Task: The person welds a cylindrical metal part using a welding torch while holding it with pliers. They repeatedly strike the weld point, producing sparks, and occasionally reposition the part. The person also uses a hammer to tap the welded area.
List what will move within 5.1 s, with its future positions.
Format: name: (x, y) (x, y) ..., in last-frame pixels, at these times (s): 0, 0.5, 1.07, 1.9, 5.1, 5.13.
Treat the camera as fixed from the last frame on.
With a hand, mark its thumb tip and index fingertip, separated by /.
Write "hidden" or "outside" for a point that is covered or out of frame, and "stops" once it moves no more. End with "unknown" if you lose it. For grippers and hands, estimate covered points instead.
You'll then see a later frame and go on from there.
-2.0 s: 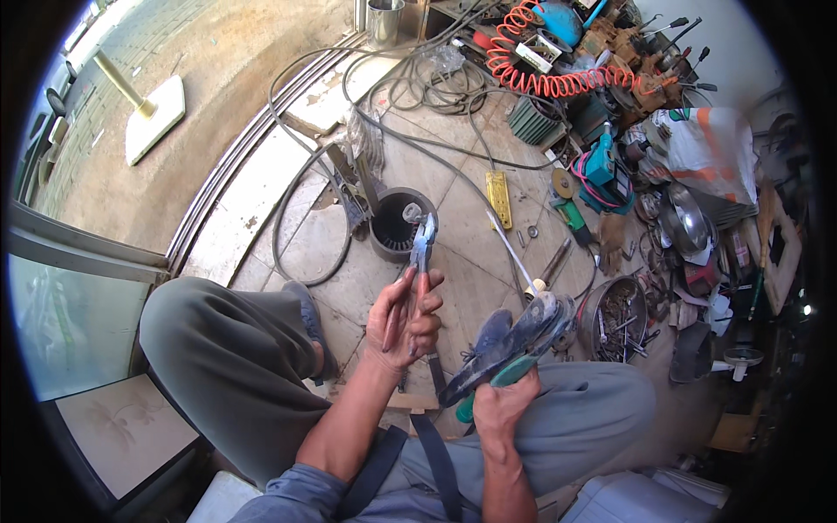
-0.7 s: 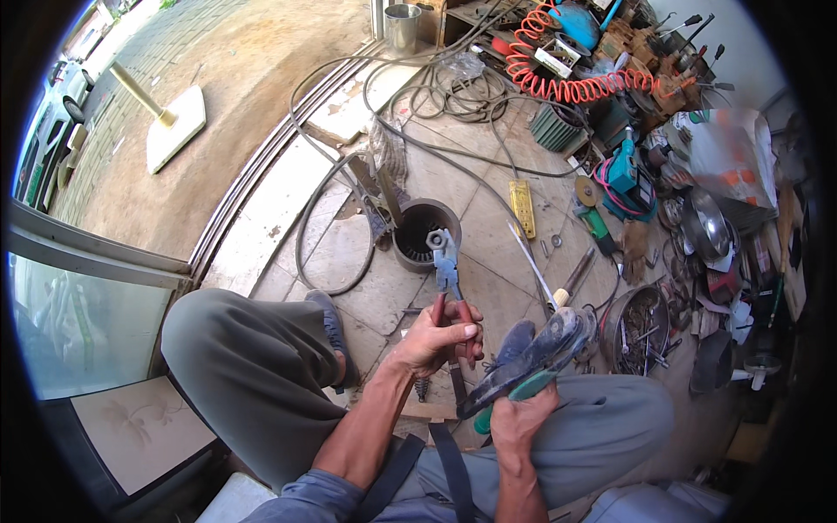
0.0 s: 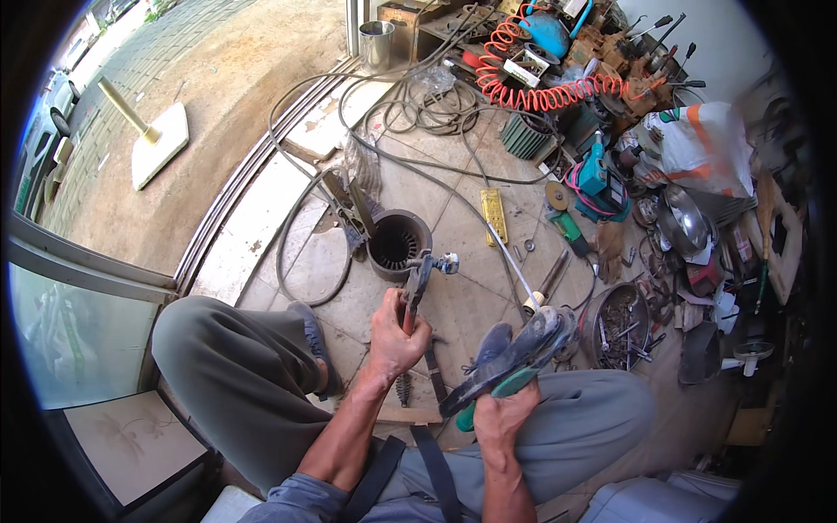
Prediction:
metal bolt with nut: (442, 263) (446, 266) (418, 263) (421, 269) stops
green-handled welding electrode holder: (514, 365) (511, 363) (498, 362) (476, 359) (497, 367) (497, 367)
right hand: (489, 376)/(500, 361) (488, 376)/(496, 362) (479, 381)/(483, 364) (458, 379)/(464, 365) (474, 386)/(476, 374) (476, 383)/(478, 372)

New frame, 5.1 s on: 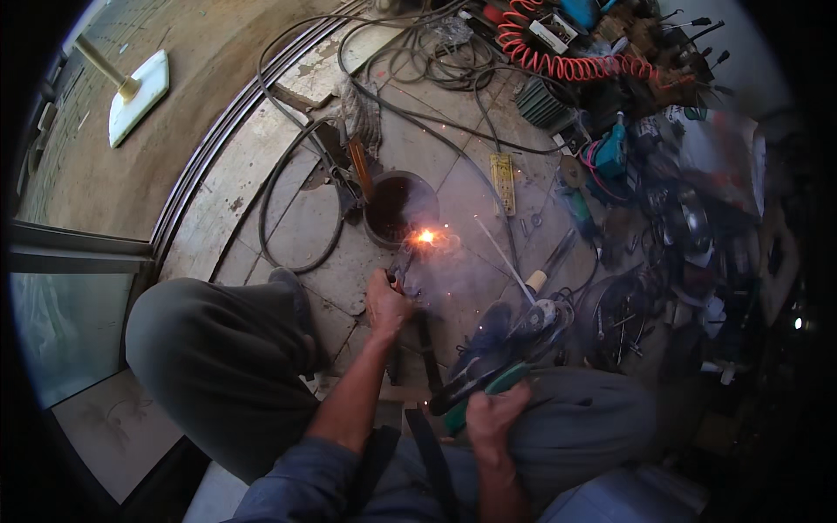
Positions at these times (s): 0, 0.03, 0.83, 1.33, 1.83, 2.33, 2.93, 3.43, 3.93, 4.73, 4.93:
red-handled pliers: (399, 265) (399, 265) (407, 261) (406, 258) (404, 255) (406, 253) (404, 256) (403, 257) (425, 258) (416, 241) (398, 241)
metal bolt with nut: (422, 238) (423, 238) (423, 236) (422, 232) (420, 230) (417, 229) (418, 231) (418, 227) (438, 219) (425, 196) (415, 193)
green-handled welding electrode holder: (505, 365) (505, 365) (509, 359) (509, 360) (507, 358) (508, 359) (509, 360) (507, 359) (503, 361) (757, 345) (702, 412)
left hand: (402, 281)/(391, 281) (402, 282)/(391, 281) (408, 289)/(393, 286) (414, 290)/(395, 286) (414, 278)/(397, 285) (423, 272)/(415, 285) (384, 251)/(415, 264) (381, 256)/(415, 256) (389, 289)/(455, 289) (375, 280)/(435, 273) (364, 279)/(419, 266)
right hand: (478, 384)/(481, 371) (480, 381)/(483, 369) (479, 369)/(489, 362) (480, 370)/(487, 363) (479, 370)/(485, 360) (482, 377)/(489, 360) (481, 376)/(490, 359) (478, 374)/(488, 358) (480, 372)/(491, 360) (728, 356)/(738, 347) (678, 418)/(689, 411)

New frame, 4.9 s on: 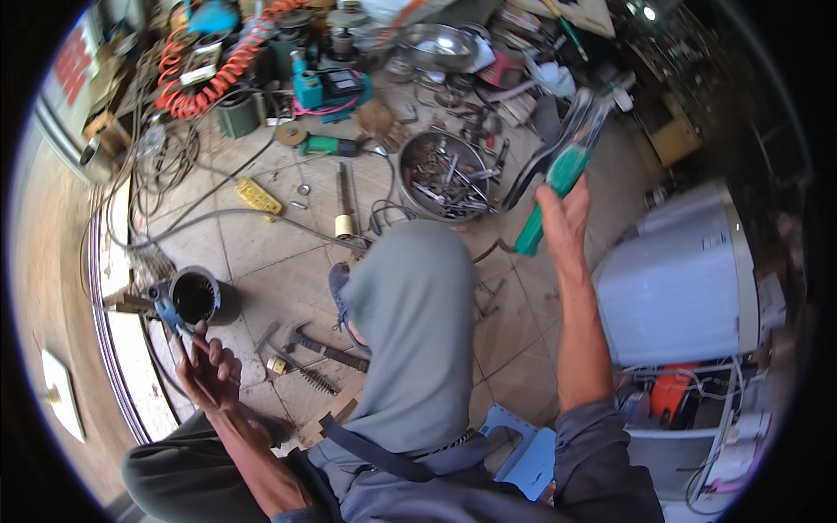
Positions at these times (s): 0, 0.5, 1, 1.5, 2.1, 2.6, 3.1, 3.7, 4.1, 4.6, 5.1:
red-handled pliers: (175, 323) (194, 323) (268, 352) (251, 360) (239, 339) (246, 337) (247, 340) (264, 343) (267, 342) (225, 341) (224, 350)
metal bolt with nut: (156, 293) (199, 306) (257, 319) (227, 323) (230, 307) (239, 303) (239, 304) (253, 299) (256, 297) (210, 310) (202, 325)
green-handled welding electrode holder: (566, 157) (507, 332) (499, 326) hidden hidden hidden hidden hidden hidden hidden hidden
left hand: (182, 359)/(203, 322) (215, 354)/(226, 339) (279, 399)/(309, 356) (258, 405)/(296, 365) (278, 369)/(272, 350) (274, 360)/(263, 353) (276, 362)/(258, 359) (264, 370)/(238, 366) (264, 372)/(243, 367) (263, 366)/(258, 346) (249, 359)/(260, 357)
right hand: (542, 189)/(550, 172) (497, 343)/(506, 344) (493, 342)/(505, 336) (396, 216)/(394, 198) (260, 387)/(262, 352) (259, 390)/(257, 357) (257, 395)/(260, 365) (268, 379)/(277, 374) (268, 379)/(274, 371) (254, 390)/(260, 359) (282, 395)/(263, 360)

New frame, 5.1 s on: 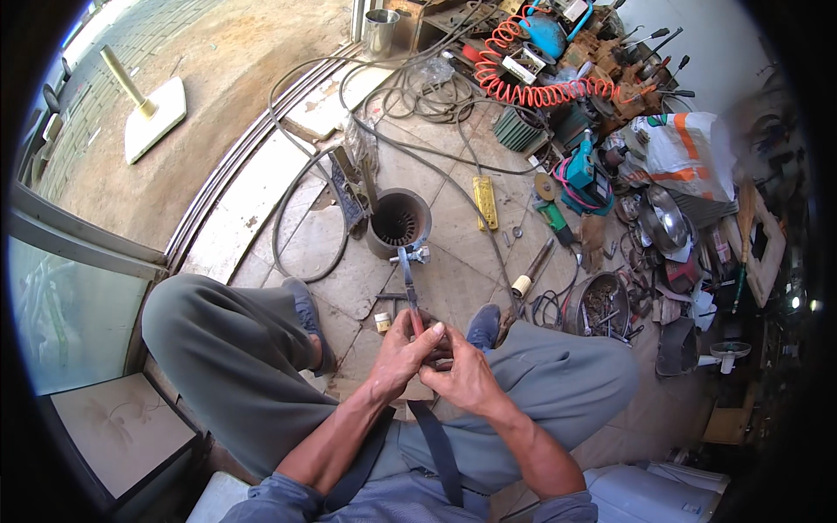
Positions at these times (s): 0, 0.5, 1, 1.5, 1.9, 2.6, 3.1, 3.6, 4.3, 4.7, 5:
red-handled pliers: (411, 290) (421, 297) (418, 295) (419, 293) (422, 293) (420, 293) (418, 293) (417, 295) (375, 291) (296, 248) (355, 264)
metal bolt with nut: (415, 255) (426, 266) (423, 262) (425, 262) (431, 261) (430, 261) (426, 262) (425, 265) (375, 254) (298, 205) (363, 233)
left hand: (439, 322)/(431, 323) (461, 340)/(444, 332) (465, 343)/(442, 345) (466, 343)/(443, 342) (463, 343)/(440, 338) (457, 341)/(437, 341) (453, 341)/(445, 341) (449, 345)/(447, 340) (412, 321)/(407, 330) (339, 295)/(331, 297) (375, 302)/(364, 303)
right hand: (422, 365)/(430, 326) (420, 361)/(448, 314) (417, 362)/(436, 317) (421, 381)/(425, 336) (412, 366)/(418, 328) (415, 362)/(426, 322) (417, 363)/(433, 322) (417, 363)/(444, 321) (408, 374)/(424, 331) (449, 335)/(457, 329) (395, 360)/(401, 358)

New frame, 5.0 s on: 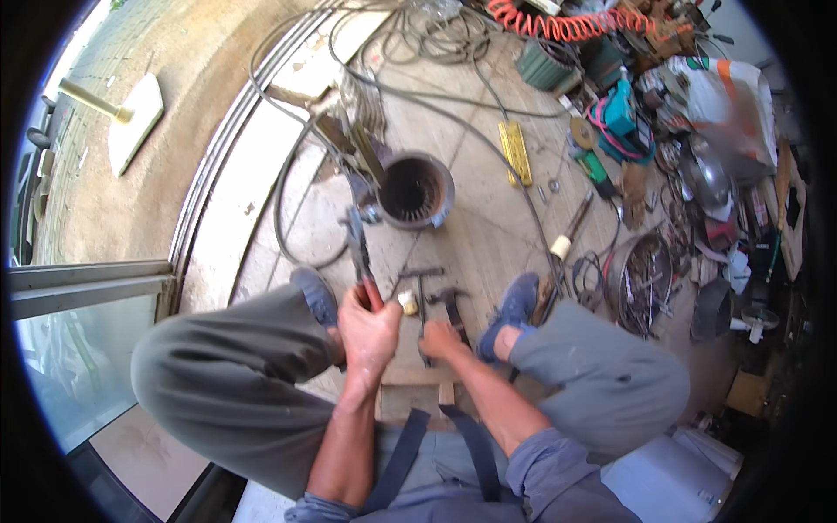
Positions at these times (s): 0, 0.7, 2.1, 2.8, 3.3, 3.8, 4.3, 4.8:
red-handled pliers: (361, 255) (416, 254) (403, 234) (396, 231) (398, 232) stops
metal bolt with nut: (366, 216) (425, 224) (423, 209) (417, 207) (418, 209) stops
chipping hammer with spring handle: (422, 310) (438, 257) (594, 257) (577, 252) (578, 250) (575, 252) stops
left hand: (390, 299)/(378, 300) (431, 293)/(402, 283) (402, 263)/(380, 262) (392, 266)/(373, 258) (391, 270)/(372, 258) (394, 269)/(375, 259) (401, 273)/(379, 259) (404, 272)/(381, 258)
right hand: (423, 340)/(430, 335) (425, 335)/(442, 330) (463, 297)/(468, 298) (456, 290)/(460, 298) (456, 291)/(459, 301) (453, 295)/(457, 304) (448, 300)/(453, 311) (449, 302)/(452, 311)

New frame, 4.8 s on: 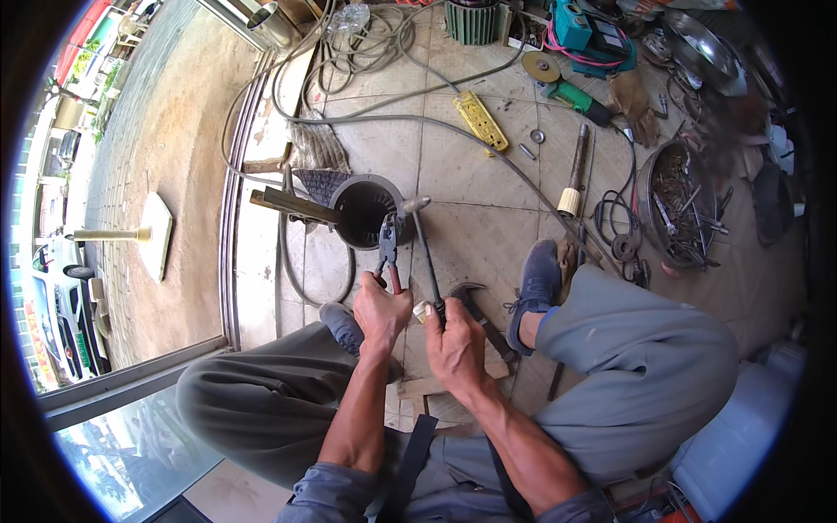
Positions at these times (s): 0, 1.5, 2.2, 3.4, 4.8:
metal bolt with nut: (398, 218) (397, 227) (404, 231) (406, 248) (390, 230)
left hand: (399, 288)/(376, 282) (375, 286)/(360, 276) (372, 274)/(353, 267) (367, 270)/(346, 261) (390, 291)/(371, 287)

